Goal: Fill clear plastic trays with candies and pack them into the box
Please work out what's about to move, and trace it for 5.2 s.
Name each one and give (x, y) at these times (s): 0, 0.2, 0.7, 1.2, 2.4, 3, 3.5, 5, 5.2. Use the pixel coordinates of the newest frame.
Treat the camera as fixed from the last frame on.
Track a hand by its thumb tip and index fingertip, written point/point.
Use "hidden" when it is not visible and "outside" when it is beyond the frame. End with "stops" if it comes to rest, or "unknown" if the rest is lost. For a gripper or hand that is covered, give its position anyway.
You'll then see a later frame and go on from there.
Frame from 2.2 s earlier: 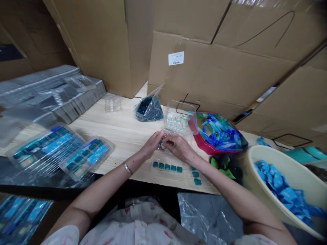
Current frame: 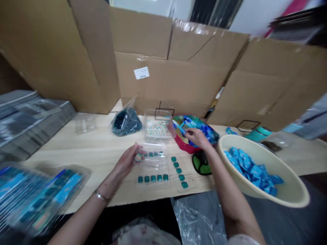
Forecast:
clear plastic tray: (152, 157) (155, 159) (155, 165) (158, 166) (97, 204) (99, 198) (104, 201) (67, 212) (47, 208)
small striped square candy: (138, 158) (140, 163) (142, 167) (144, 168) (75, 229) (87, 217) (88, 221) outside (20, 240)
blue pen-shaped stick: (179, 127) (168, 148) (161, 154) (163, 154) (93, 186) (99, 180) (103, 185) (54, 198) (31, 196)
blue patterned packet: hidden hidden hidden (228, 142) (103, 204) (106, 195) (109, 203) (75, 212) (58, 203)
clear tray with green candies: (153, 178) (153, 178) (153, 178) (153, 178) (153, 178) (151, 178) (148, 174) (63, 202) (41, 199)
left hand: (138, 144)/(142, 148) (141, 147)/(146, 151) (144, 153)/(147, 155) (146, 152)/(149, 155) (65, 210)/(81, 201) (78, 206)/(85, 202) (78, 208)/(89, 202) (25, 234)/(33, 213) outside/(16, 222)
right hand: (185, 134)/(183, 134) (174, 150)/(170, 148) (235, 152)/(231, 150) (229, 144)/(225, 143) (94, 144)/(94, 150) (152, 204)/(143, 180) (154, 185)/(145, 176) (83, 179)/(85, 167) (62, 173)/(66, 165)

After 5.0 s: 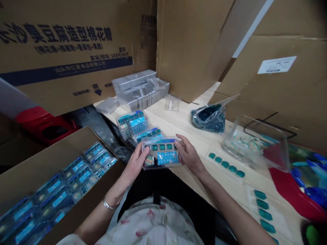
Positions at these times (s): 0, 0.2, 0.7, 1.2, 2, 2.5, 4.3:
clear plastic tray: (162, 154) (153, 143) (150, 140) stops
small striped square candy: (150, 161) (144, 149) (144, 146) stops
blue pen-shaped stick: (159, 141) (150, 132) hidden hidden hidden hidden hidden
blue patterned packet: (168, 158) (160, 145) (155, 139) stops
clear tray with green candies: (162, 147) (153, 136) (149, 134) stops
clear plastic tray: hidden hidden hidden hidden (189, 115) (243, 162) (244, 159)
left hand: (150, 149)/(150, 141) (141, 139)/(142, 139) (141, 138)/(137, 146) (166, 117)/(160, 119) (185, 125)/(187, 126) (218, 166)/(215, 144) (232, 144)/(234, 143)
right hand: (176, 142)/(175, 134) (165, 129)/(164, 125) (155, 127)/(156, 126) (186, 137)/(188, 142) (245, 179)/(237, 172) (265, 173)/(258, 167) outside

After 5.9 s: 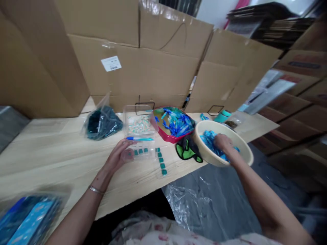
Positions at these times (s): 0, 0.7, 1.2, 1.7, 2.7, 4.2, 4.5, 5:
clear plastic tray: (139, 150) (138, 150) (130, 146) (130, 148) (131, 152) stops
blue pen-shaped stick: (139, 139) (136, 141) (128, 136) (129, 138) (132, 141) stops
blue patterned packet: hidden (143, 152) (130, 150) (130, 153) (131, 157) stops
left hand: (129, 143)/(131, 140) (127, 144)/(131, 140) (116, 140)/(119, 137) (116, 141)/(119, 136) (120, 143)/(122, 138) stops

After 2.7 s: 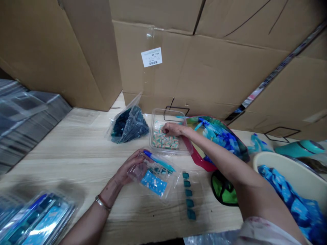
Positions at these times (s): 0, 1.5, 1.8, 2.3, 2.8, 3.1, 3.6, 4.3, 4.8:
right hand: (167, 136)/(165, 135) (160, 140)/(157, 138) (159, 137)/(157, 136) (168, 137)/(166, 135) (168, 140)/(169, 139) (168, 139)/(167, 137) (164, 139)/(162, 137) (162, 137)/(162, 134) (158, 138)/(156, 135)

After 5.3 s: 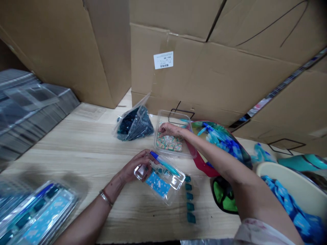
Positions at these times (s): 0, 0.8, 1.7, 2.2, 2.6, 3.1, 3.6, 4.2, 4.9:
clear plastic tray: (160, 176) (160, 177) (165, 185) (160, 199) (157, 210) (127, 230) outside outside outside
blue pen-shaped stick: (165, 163) (165, 163) (165, 160) (164, 168) (151, 174) (127, 179) (135, 195) (143, 206) (137, 202)
blue patterned packet: (158, 184) (158, 186) (172, 192) (168, 201) (165, 209) (135, 217) (146, 244) outside outside
small striped square candy: hidden (161, 137) (156, 179) (152, 193) (143, 194) (109, 209) (121, 225) (125, 244) (124, 237)
clear tray with green candies: (190, 197) (190, 197) (190, 197) (190, 197) (190, 197) (189, 194) (205, 210) (151, 203) (143, 205)
left hand: (150, 160)/(154, 156) (150, 160)/(154, 157) (153, 160)/(158, 158) (149, 171)/(153, 164) (142, 177)/(146, 171) (108, 189)/(115, 185) (118, 206)/(124, 198) (117, 222)/(124, 208) (106, 218)/(124, 202)
right hand: (159, 138)/(162, 135) (163, 140)/(161, 137) (158, 185)/(159, 172) (154, 191)/(149, 196) (158, 170)/(156, 171) (189, 223)/(193, 191) outside/(227, 241) (171, 239)/(173, 210) (158, 214)/(163, 184)

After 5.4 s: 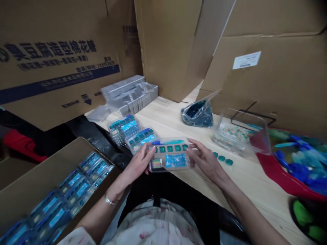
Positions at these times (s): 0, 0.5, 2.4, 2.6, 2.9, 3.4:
clear plastic tray: (170, 155) (143, 141) (158, 144) stops
blue patterned packet: (176, 161) (148, 140) hidden (157, 139) stops
small striped square candy: (157, 163) (135, 147) hidden hidden hidden hidden
clear tray with green candies: (170, 149) (141, 135) hidden (154, 135) stops
clear plastic tray: hidden hidden (209, 124) (234, 139) (241, 153) (236, 153)
left hand: (156, 152)/(156, 148) (131, 137)/(126, 144) (184, 132)/(187, 134) (199, 147)/(207, 133) (227, 155)/(222, 147) (225, 139)/(225, 137)
right hand: (187, 149)/(186, 141) (152, 129)/(153, 128) (240, 127)/(229, 121) (260, 143)/(248, 139) (270, 172)/(256, 165) outside

